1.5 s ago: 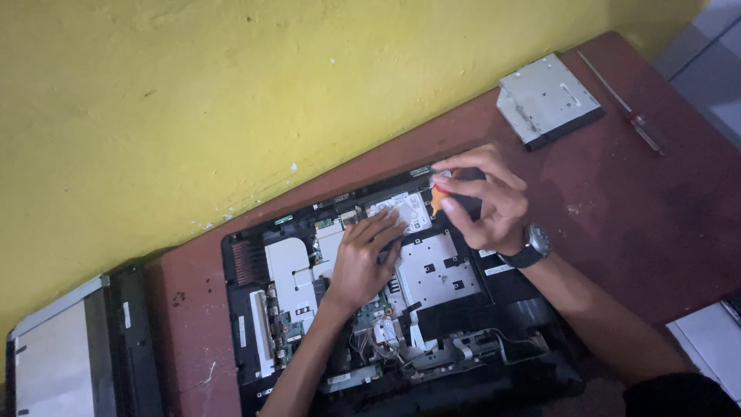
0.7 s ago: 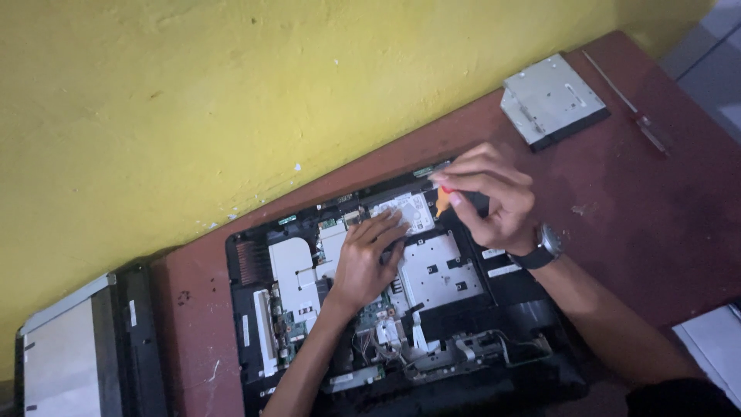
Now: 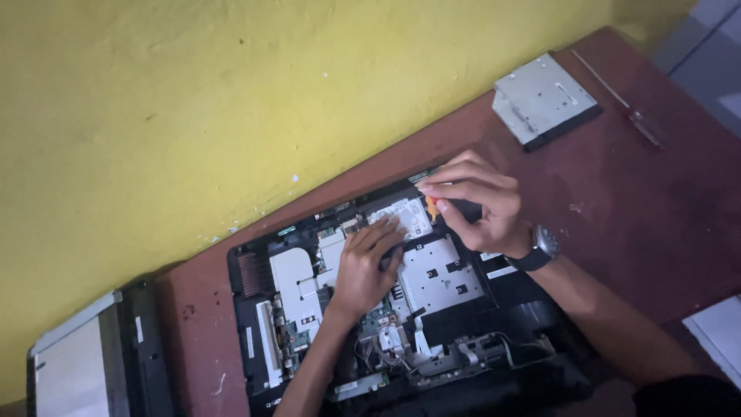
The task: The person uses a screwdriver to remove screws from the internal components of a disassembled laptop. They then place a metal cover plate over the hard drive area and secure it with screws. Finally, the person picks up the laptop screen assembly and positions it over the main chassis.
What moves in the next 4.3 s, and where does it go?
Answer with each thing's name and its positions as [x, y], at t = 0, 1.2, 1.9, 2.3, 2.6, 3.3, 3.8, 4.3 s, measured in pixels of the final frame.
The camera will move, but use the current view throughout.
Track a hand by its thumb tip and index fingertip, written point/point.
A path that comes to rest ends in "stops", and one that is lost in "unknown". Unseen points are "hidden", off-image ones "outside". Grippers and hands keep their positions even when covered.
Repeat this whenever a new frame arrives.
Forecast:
orange screwdriver with red cap: [432, 205] [428, 203] [428, 205] [430, 199] [427, 202] [422, 205] [416, 205] [543, 209]
left hand: [401, 247]/[408, 232] [395, 243]/[398, 244] stops
right hand: [433, 198]/[424, 190] [432, 205]/[420, 195] [431, 201]/[424, 192] [431, 196]/[426, 187] [428, 197]/[426, 187] [424, 199]/[419, 189] [414, 203]/[410, 197] [558, 220]/[562, 223]

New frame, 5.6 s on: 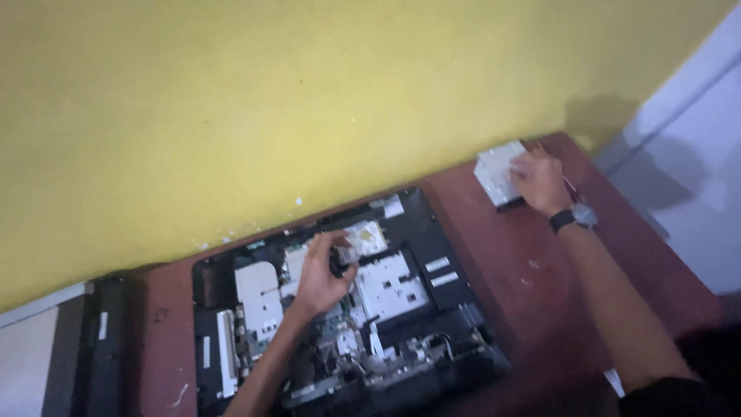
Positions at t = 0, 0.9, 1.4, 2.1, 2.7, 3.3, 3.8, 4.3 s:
orange screwdriver with red cap: hidden [580, 281] [580, 281] [599, 257] [597, 260] [555, 282] stops
silver metal optical drive: [500, 174] [500, 174] [500, 174] [500, 174] [500, 174] [507, 175] [489, 236] [482, 274]
left hand: [354, 267]/[348, 238] [337, 258]/[339, 253] [335, 254]/[342, 259] [339, 249]/[343, 257] [342, 252]/[348, 258] [336, 254]/[336, 258] stops
right hand: [510, 171]/[508, 164] [341, 254]/[338, 232] [487, 249]/[485, 233] [607, 268]/[608, 254] [607, 269]/[607, 254] [486, 204]/[530, 150] [509, 285]/[482, 196] [495, 325]/[454, 235]

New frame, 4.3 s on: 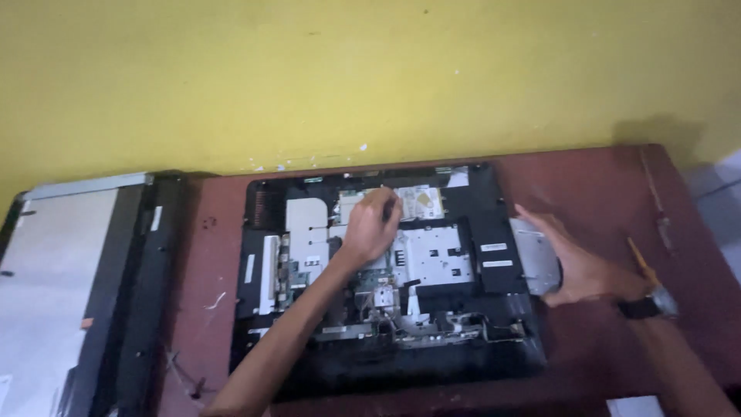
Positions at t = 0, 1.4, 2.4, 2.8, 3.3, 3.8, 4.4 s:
silver metal optical drive: [534, 255] [496, 248] [488, 247] [470, 245] [451, 250] [440, 254] [425, 248]
left hand: [397, 202]/[398, 208] [393, 199]/[397, 207] [395, 198]/[398, 206] [395, 195]/[400, 204] [391, 195]/[398, 204] [391, 194]/[397, 203] [387, 188]/[393, 198]
right hand: [542, 304]/[521, 210] [529, 247]/[531, 220] [528, 244]/[526, 226] [519, 248]/[517, 229] [518, 245]/[512, 216] [499, 251]/[503, 210] [406, 282]/[394, 224]

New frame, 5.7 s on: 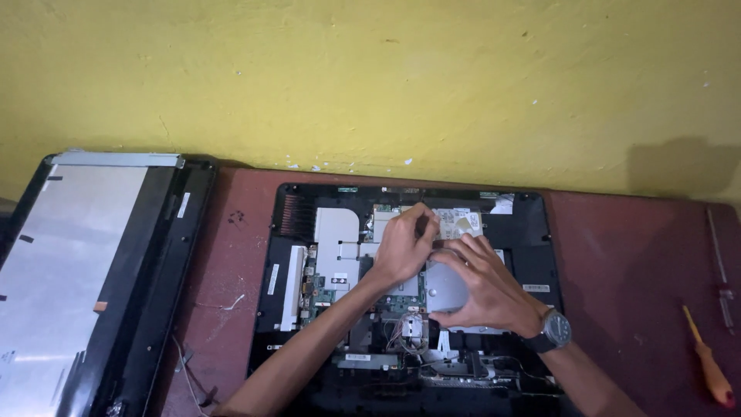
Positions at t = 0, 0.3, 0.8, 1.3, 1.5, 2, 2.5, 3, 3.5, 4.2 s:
orange screwdriver with red cap: [706, 357] [706, 357] [706, 357] [705, 348] [669, 341] [509, 275] [505, 272] [482, 255] [474, 254] [443, 259]
left hand: [436, 217]/[437, 227] [437, 219]/[438, 230] [441, 222]/[447, 219] [432, 273]/[436, 274] [433, 276]/[438, 273] [429, 280]/[436, 280] [428, 280]/[435, 280] [424, 273]/[430, 273] [417, 269]/[426, 259] [415, 306]/[426, 249]
right hand: [432, 315]/[431, 264] [430, 316]/[430, 263] [478, 247]/[477, 231] [693, 370]/[724, 349] [684, 364]/[677, 334] [512, 272]/[541, 243] [503, 273]/[536, 243] [468, 258]/[513, 220] [462, 258]/[512, 219] [435, 265]/[457, 231]

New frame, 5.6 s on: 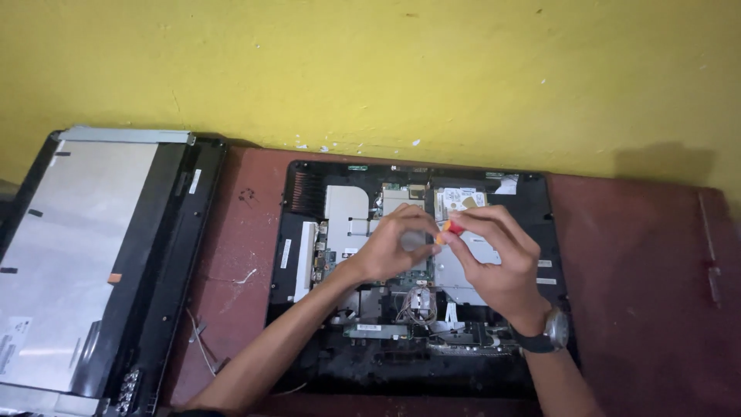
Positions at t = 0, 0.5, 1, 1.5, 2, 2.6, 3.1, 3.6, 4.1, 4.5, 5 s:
orange screwdriver with red cap: [449, 231] [451, 233] [457, 244] [456, 239] [457, 233] stops
right hand: [446, 235]/[449, 214] [453, 233]/[451, 215] [463, 234]/[457, 224] [458, 234]/[452, 230] [460, 229]/[453, 221] [463, 229]/[453, 226] [468, 227]/[456, 225] [473, 228]/[466, 226] [473, 230]/[467, 232] [477, 230]/[469, 231] [468, 231]/[460, 228]

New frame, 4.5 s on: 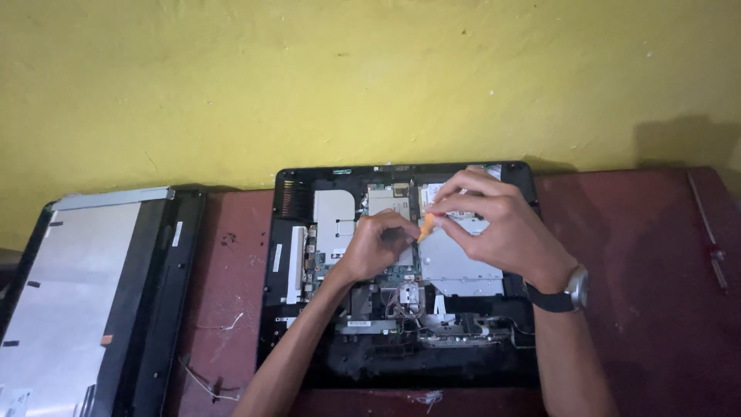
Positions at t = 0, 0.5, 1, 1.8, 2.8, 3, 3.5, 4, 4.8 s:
right hand: [438, 216]/[428, 219] [429, 219]/[420, 216] [429, 218]/[417, 216] [424, 219]/[414, 214] [427, 213]/[414, 214] [427, 215]/[416, 215] [430, 216]/[418, 217] stops

